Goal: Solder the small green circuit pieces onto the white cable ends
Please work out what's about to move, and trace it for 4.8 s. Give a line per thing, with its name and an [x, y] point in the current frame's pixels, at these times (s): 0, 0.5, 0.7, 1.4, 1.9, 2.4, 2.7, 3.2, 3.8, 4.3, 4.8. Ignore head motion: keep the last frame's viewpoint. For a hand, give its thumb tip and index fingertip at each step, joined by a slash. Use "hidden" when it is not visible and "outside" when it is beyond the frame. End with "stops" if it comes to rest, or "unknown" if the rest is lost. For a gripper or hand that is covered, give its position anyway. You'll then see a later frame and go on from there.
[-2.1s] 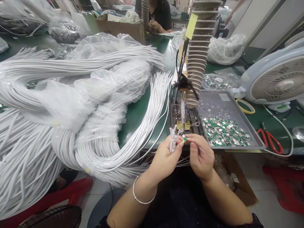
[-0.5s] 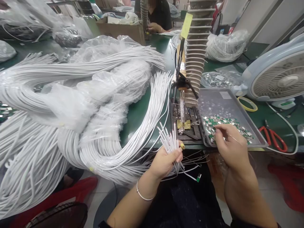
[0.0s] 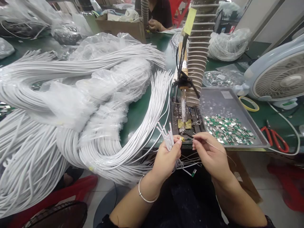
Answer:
bunch of white cables: [169, 139] [169, 138] [169, 137] [169, 132] stops
thin solder wire: [213, 146] [205, 143] [204, 143] [203, 149] stops
small green circuit piece: hidden [186, 136] [186, 135] [186, 132] stops
left hand: [182, 140]/[180, 145] [182, 138]/[181, 144] [183, 138]/[182, 144] [184, 135]/[181, 142] [184, 134]/[179, 140] [185, 133]/[180, 139] [185, 134]/[180, 139] [184, 135]/[180, 141] [184, 133]/[180, 139] stops
right hand: [195, 141]/[193, 139] [190, 139]/[187, 139] [193, 139]/[188, 136] [194, 143]/[188, 138] [193, 142]/[187, 136] stops

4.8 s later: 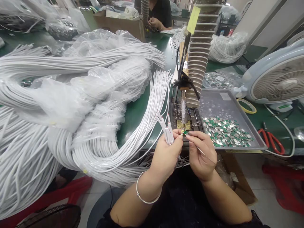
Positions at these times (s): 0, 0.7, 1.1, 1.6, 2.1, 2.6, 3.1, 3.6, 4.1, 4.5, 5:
bunch of white cables: [168, 132] [169, 139] [172, 137] [171, 132] [170, 130] [170, 129] [169, 136] [165, 155] [181, 168] [191, 177] [168, 168]
thin solder wire: [201, 151] [203, 151] [200, 149] [203, 146] [201, 144] [201, 143] [200, 147] [219, 166] [214, 161] [209, 151] [207, 151]
small green circuit piece: [185, 133] [186, 143] [185, 138] [183, 131] [183, 128] [183, 128] [182, 133] [197, 165] [213, 201] [208, 186] [210, 184]
left hand: [184, 135]/[180, 140] [183, 142]/[182, 145] [185, 144]/[184, 147] [182, 138]/[181, 139] [182, 135]/[180, 136] [182, 135]/[181, 136] [181, 139]/[180, 142] [173, 150]/[177, 153] [195, 182]/[188, 181] [192, 191]/[191, 190] [171, 182]/[171, 184]
right hand: [192, 143]/[186, 137] [191, 143]/[187, 143] [194, 144]/[190, 133] [193, 141]/[189, 139] [191, 139]/[186, 136] [191, 138]/[186, 136] [192, 142]/[186, 139] [203, 156]/[197, 151] [197, 140]/[194, 143] [193, 140]/[188, 139] [190, 139]/[187, 138]

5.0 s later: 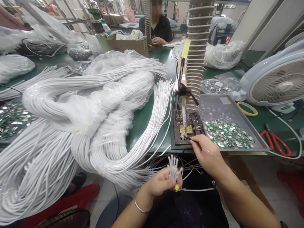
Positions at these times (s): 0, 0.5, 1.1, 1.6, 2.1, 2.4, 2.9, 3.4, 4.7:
bunch of white cables: [173, 170] [158, 144] [159, 142] [159, 142] [158, 142] [158, 142] [159, 142] [158, 142] [165, 142]
thin solder wire: [209, 152] [218, 150] [218, 167] [218, 166] [214, 155] [214, 152] [212, 157] [214, 160] [227, 134]
small green circuit piece: [214, 185] [201, 152] [198, 153] hidden hidden hidden hidden hidden [200, 152]
black tweezers: [190, 138] [197, 134] [195, 143] [191, 145] [192, 142] [193, 138] [193, 139] [194, 142] [193, 142]
left hand: [176, 183]/[176, 186] [166, 146]/[168, 146] [166, 143]/[167, 144] [166, 144]/[167, 145] [165, 144]/[167, 145] [165, 145]/[166, 146] [165, 145]/[166, 147] [165, 145]/[166, 147] [177, 143]/[175, 145]
right hand: [193, 142]/[189, 141] [204, 141]/[201, 137] [201, 152]/[198, 148] [198, 153]/[196, 150] [198, 148]/[197, 145] [200, 145]/[198, 142] [199, 146]/[198, 143] [200, 147]/[198, 145] [213, 127]/[209, 127]

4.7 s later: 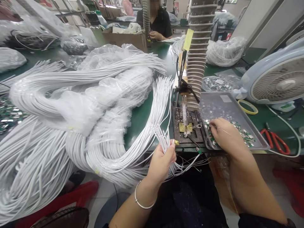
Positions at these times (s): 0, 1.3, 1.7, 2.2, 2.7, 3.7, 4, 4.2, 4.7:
bunch of white cables: [164, 141] [169, 140] [169, 140] [170, 136] [171, 135] [170, 131] stops
thin solder wire: [227, 133] [203, 145] [203, 146] [204, 150] [204, 154] [204, 150] stops
small green circuit piece: hidden [185, 139] [185, 140] [186, 137] [187, 136] [188, 133] stops
left hand: [177, 142]/[175, 143] [183, 141]/[183, 142] [184, 142]/[182, 142] [186, 139]/[184, 139] [188, 139]/[184, 139] [186, 136]/[185, 136] stops
right hand: [213, 126]/[209, 126] [190, 142]/[188, 141] [189, 142]/[187, 142] [199, 148]/[195, 142] [195, 146]/[189, 143] [193, 142]/[188, 138] stops

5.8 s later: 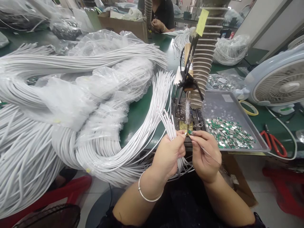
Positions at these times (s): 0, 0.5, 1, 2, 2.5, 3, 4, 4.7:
bunch of white cables: [170, 128] [170, 128] [169, 131] [172, 136] [173, 130] [173, 129] [173, 133] [168, 143]
thin solder wire: [206, 151] [207, 152] [207, 150] [205, 150] [205, 146] [205, 144] [205, 147] [222, 161]
small green circuit piece: [190, 132] [190, 133] [187, 136] [187, 138] [186, 131] [186, 129] [186, 133] hidden
left hand: [188, 135]/[185, 136] [189, 135]/[185, 135] [187, 139]/[182, 141] [186, 143]/[186, 147] [185, 137]/[184, 140] [185, 135]/[184, 139] [185, 138]/[184, 142] [180, 147]/[179, 155]
right hand: [195, 142]/[189, 138] [196, 142]/[190, 139] [199, 145]/[193, 138] [198, 145]/[194, 135] [195, 142]/[190, 139] [195, 139]/[190, 136] [195, 142]/[190, 139] [221, 154]/[213, 153]

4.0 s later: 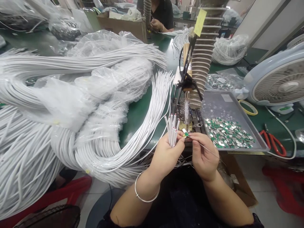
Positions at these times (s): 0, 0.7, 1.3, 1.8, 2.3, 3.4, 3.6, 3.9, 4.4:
bunch of white cables: [172, 134] [168, 143] [173, 146] [170, 144] [167, 144] [171, 142] [171, 142] [172, 142] [172, 138]
thin solder wire: [205, 148] [221, 161] [238, 148] [229, 138] [225, 149] [209, 155] [209, 155] [209, 155] [210, 162]
left hand: [184, 138]/[183, 143] [179, 147]/[178, 155] [182, 162]/[182, 157] [181, 154]/[180, 151] [183, 148]/[180, 146] [186, 145]/[183, 150] [186, 146]/[184, 151] [187, 146]/[183, 151] [187, 142]/[184, 142]
right hand: [194, 142]/[189, 139] [220, 154]/[212, 153] [224, 140]/[219, 136] [212, 133]/[208, 132] [210, 141]/[208, 140] [191, 147]/[190, 147] [192, 147]/[189, 147] [192, 147]/[188, 147] [199, 152]/[199, 142]

